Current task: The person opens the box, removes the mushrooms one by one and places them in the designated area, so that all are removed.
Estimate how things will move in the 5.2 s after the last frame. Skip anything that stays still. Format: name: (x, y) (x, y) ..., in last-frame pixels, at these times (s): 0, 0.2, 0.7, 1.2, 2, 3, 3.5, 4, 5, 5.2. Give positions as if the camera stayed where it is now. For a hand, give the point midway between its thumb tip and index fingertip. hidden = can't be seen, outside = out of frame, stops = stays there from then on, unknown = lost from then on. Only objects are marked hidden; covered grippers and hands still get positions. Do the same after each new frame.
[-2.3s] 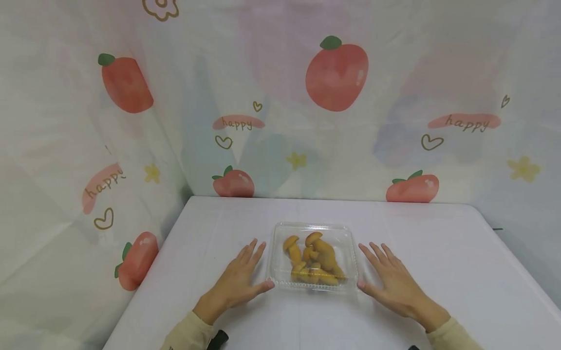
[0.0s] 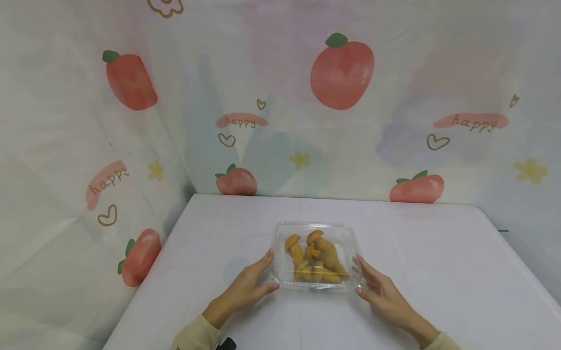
clear plastic box lid: (316, 252) (315, 251) (315, 251) (315, 252) (316, 250) (317, 239) (317, 232) (317, 225) (316, 208) (316, 201)
right hand: (364, 269) (364, 269) (364, 269) (370, 269) (371, 267) (375, 252) (375, 245) (374, 239) (369, 220) (367, 216)

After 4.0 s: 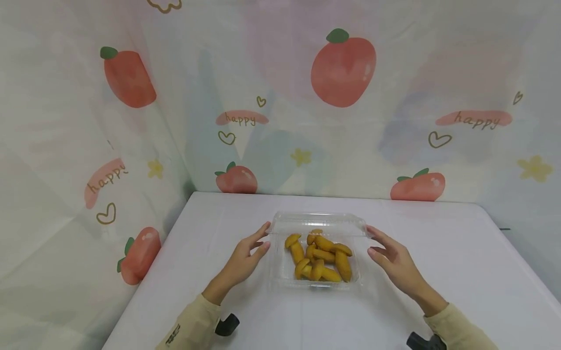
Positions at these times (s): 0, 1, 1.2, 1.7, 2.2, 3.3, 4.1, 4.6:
clear plastic box lid: (317, 224) (317, 207) (317, 199) (317, 192) (314, 195) (313, 209) stops
left hand: (281, 232) (283, 217) (282, 213) (287, 209) (289, 207) (291, 212) (285, 219) (283, 230)
right hand: (375, 238) (370, 219) (368, 215) (365, 209) (358, 208) (356, 213) (362, 215) (362, 223)

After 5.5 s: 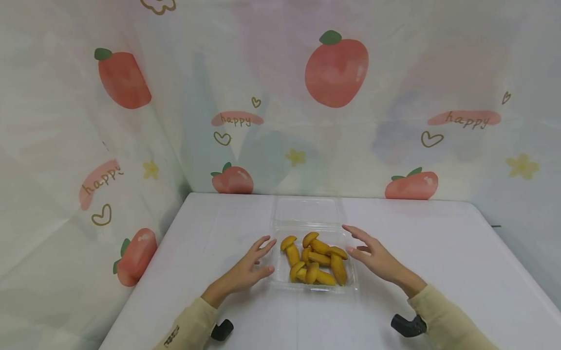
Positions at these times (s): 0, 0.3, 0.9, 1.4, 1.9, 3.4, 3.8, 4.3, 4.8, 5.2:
yellow mushroom: (338, 265) (338, 265) (338, 265) (338, 265) (338, 265) (336, 267) (338, 259) (341, 247) (365, 232) (371, 229)
right hand: (354, 237) (352, 239) (351, 242) (346, 249) (344, 251) (343, 258) (344, 249) (354, 236) (367, 227) (374, 222)

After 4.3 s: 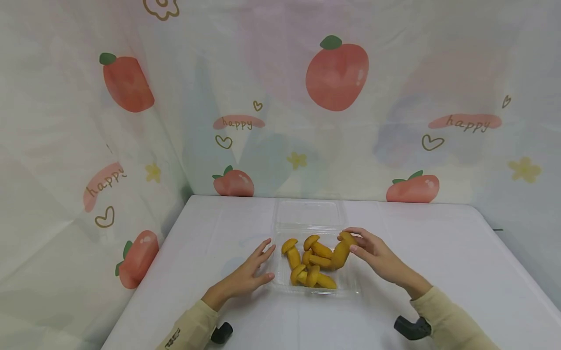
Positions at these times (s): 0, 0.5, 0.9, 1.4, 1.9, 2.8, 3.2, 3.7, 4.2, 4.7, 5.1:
yellow mushroom: (342, 250) (366, 235) (372, 231) (380, 231) (379, 238) (370, 248) stops
right hand: (355, 238) (368, 230) (375, 225) (383, 223) (385, 229) (375, 240) (374, 241) (375, 240) (380, 240) (384, 235) (379, 233)

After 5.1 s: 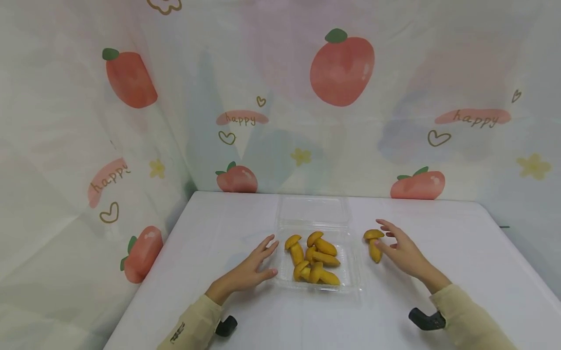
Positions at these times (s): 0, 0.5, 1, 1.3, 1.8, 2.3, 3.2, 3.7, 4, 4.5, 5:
yellow mushroom: (323, 275) (323, 275) (323, 275) (323, 275) (323, 275) (323, 269) (328, 254) (334, 248) (339, 247) (350, 244) (363, 241)
right hand: (383, 231) (366, 236) (347, 249) (338, 259) (329, 268) (329, 266) (336, 247) (341, 245) (346, 243) (356, 240) (370, 238)

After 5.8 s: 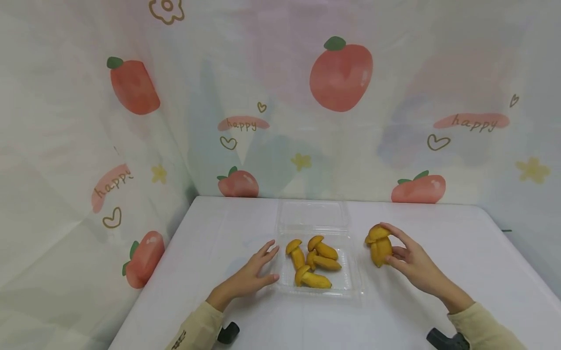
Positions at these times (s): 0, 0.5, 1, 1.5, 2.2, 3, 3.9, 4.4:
yellow mushroom: (382, 243) (387, 242) (393, 242) (400, 244) (403, 245) (398, 250) stops
right hand: (390, 240) (395, 239) (402, 239) (408, 239) (411, 239) (408, 245) stops

